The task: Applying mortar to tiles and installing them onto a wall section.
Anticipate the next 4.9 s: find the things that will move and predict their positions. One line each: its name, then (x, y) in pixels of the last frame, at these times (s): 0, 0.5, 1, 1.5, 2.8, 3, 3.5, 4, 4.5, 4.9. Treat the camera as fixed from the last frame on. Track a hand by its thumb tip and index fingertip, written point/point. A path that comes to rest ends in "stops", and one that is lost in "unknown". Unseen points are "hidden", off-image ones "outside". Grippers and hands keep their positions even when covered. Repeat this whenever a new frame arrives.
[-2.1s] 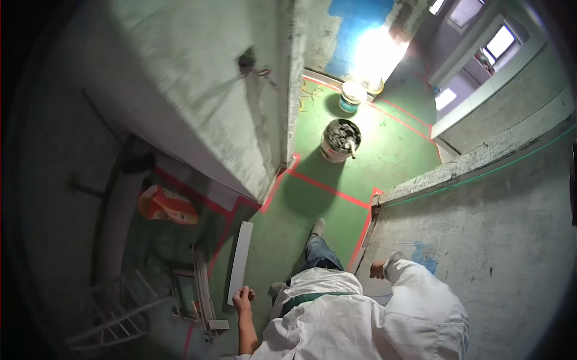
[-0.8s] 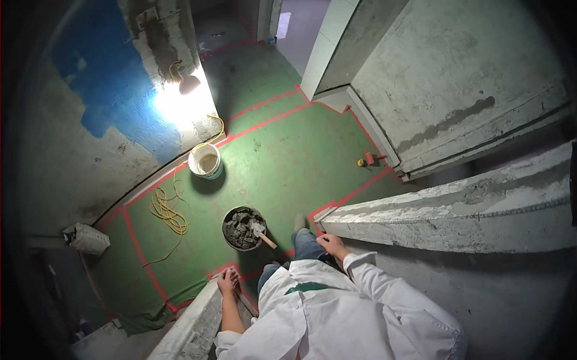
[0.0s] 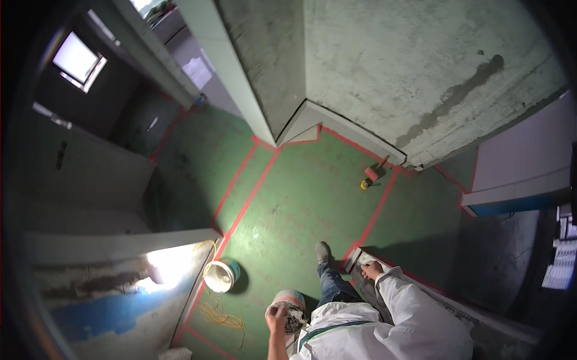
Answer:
red rubber mallet: (374, 171) (374, 171) (374, 171) (372, 169) (332, 277) (320, 312) (313, 352) outside outside (428, 353)
left hand: (283, 305)/(282, 306) (274, 241)/(271, 242) (316, 194)/(314, 194) (367, 196)/(366, 194) (332, 276)/(332, 270) (324, 319)/(320, 310) (348, 337)/(347, 332) (395, 345)/(391, 341) (408, 333)/(405, 332) (401, 340)/(399, 339)
right hand: (360, 266)/(361, 269) (376, 232)/(374, 235) (362, 221)/(362, 224) (369, 177)/(375, 168) (316, 286)/(327, 289) (299, 314)/(298, 315) (295, 349)/(289, 348) outside outside outside

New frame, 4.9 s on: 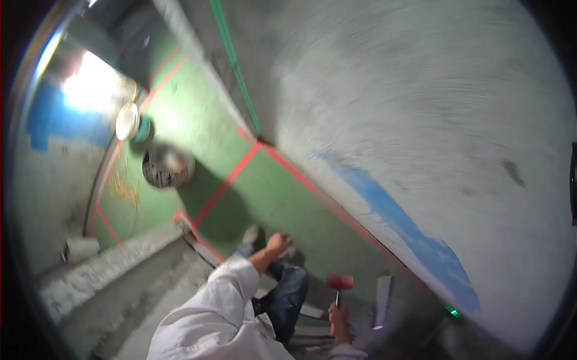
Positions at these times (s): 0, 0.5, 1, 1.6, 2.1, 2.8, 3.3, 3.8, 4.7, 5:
red rubber mallet: (339, 289) (327, 223) (318, 208) (319, 204) (319, 202) (320, 203) (318, 204) (318, 202) (314, 200) (311, 203)
left hand: (290, 239)/(289, 240) (312, 195)/(310, 194) (316, 180)/(310, 178) (316, 181)/(309, 179) (317, 181)/(309, 179) (318, 182)/(310, 180) (316, 182)/(309, 180) stops
right hand: (330, 301)/(331, 304) (332, 234)/(335, 230) (326, 218)/(326, 209) (326, 213)/(327, 207) (325, 211)/(326, 208) (324, 211)/(326, 210) (323, 211)/(325, 209) (322, 211)/(322, 204) (320, 207)/(320, 204) (316, 210)/(315, 204)

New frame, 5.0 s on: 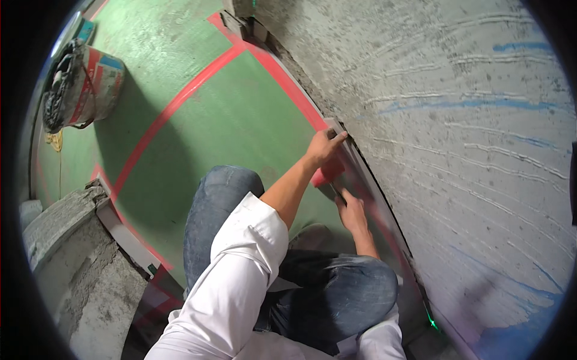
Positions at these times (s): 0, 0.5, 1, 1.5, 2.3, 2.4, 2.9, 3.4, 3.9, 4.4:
red rubber mallet: (330, 177) (331, 169) (334, 166) (324, 176) (377, 277) (376, 282) (389, 276) (400, 287) stops
left hand: (345, 133)/(339, 136) (341, 123)/(337, 132) (342, 122)/(339, 131) (338, 122)/(333, 124) (335, 121)/(331, 121) (334, 119)/(328, 119) (334, 105)/(326, 105) (361, 167)/(349, 150) (367, 169)/(356, 155) (368, 170)/(357, 158)
right hand: (339, 197)/(339, 183) (343, 186)/(343, 175) (344, 184)/(346, 173) (336, 196)/(337, 183) (353, 286)/(364, 275) (350, 282)/(362, 272) (357, 269)/(367, 263) (380, 270)/(381, 268) (398, 238)/(400, 235) (398, 238)/(400, 234)

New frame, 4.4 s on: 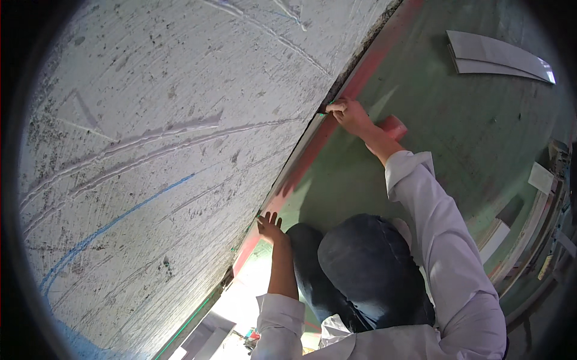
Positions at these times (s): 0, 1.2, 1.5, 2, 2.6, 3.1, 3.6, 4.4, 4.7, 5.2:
red rubber mallet: (392, 130) (392, 130) (392, 130) (392, 130) (389, 144) (398, 175) (399, 174) (415, 191) stops
left hand: (257, 216)/(259, 214) (255, 216)/(260, 215) (254, 216)/(260, 215) (255, 218)/(261, 216) (248, 233)/(250, 232) (237, 240)/(238, 237) (242, 239)/(242, 237) (303, 272)/(289, 260) (317, 304)/(301, 289) outside
right hand: (333, 109)/(326, 107) (308, 138)/(320, 127) (307, 138)/(319, 126) (327, 156)/(333, 145) (404, 168)/(407, 159) (406, 191)/(413, 188) (406, 190)/(413, 187) (406, 279)/(410, 263) (333, 334)/(332, 325) outside

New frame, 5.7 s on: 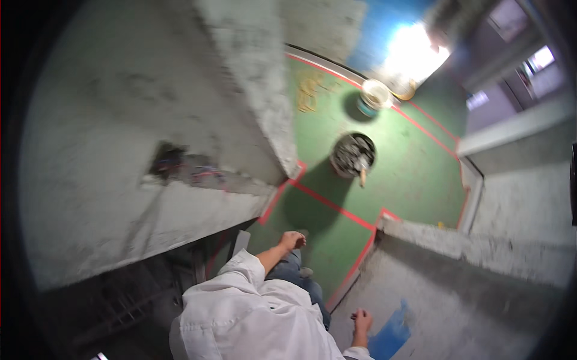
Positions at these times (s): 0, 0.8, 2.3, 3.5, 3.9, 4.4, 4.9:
long skirting tile with ribbed back: (241, 244) (241, 244) (234, 276) (167, 293) (169, 301) (264, 319) (294, 260)
left hand: (304, 238)/(305, 243) (263, 307)/(270, 310) (266, 305)/(267, 306) (158, 320)/(163, 314) (174, 350)/(168, 334) outside/(253, 346) (281, 282)/(287, 276)
right hand: (358, 309)/(355, 311) (320, 238)/(322, 240) (242, 267)/(231, 268) (211, 293)/(216, 289) (224, 313)/(232, 316) (258, 342)/(258, 339) (346, 272)/(347, 275)

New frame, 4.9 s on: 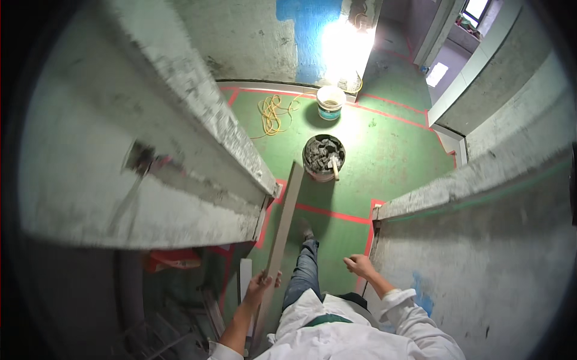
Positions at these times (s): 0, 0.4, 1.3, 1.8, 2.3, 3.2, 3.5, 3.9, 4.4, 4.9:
long skirting tile with ribbed back: (278, 252) (286, 210) (310, 190) (313, 202) (309, 206) (310, 210) stops
wooden-handled trowel: (334, 164) (334, 164) (339, 154) (339, 157) (327, 154) (336, 155) (333, 161) (322, 166) (337, 163) (332, 152)
left hand: (270, 276)/(278, 271) (271, 216)/(291, 228) (296, 193)/(318, 195) (299, 220)/(326, 227) (297, 225)/(321, 234) (298, 236)/(323, 239) (302, 243)/(327, 245) stops
right hand: (345, 258)/(348, 262) (357, 204)/(358, 212) (343, 157)/(347, 163) (340, 164)/(345, 164) (334, 155)/(330, 161) (333, 167)/(335, 169) (340, 160)/(340, 168) (331, 163)/(332, 171) (334, 168)/(340, 172) (338, 154)/(334, 160)

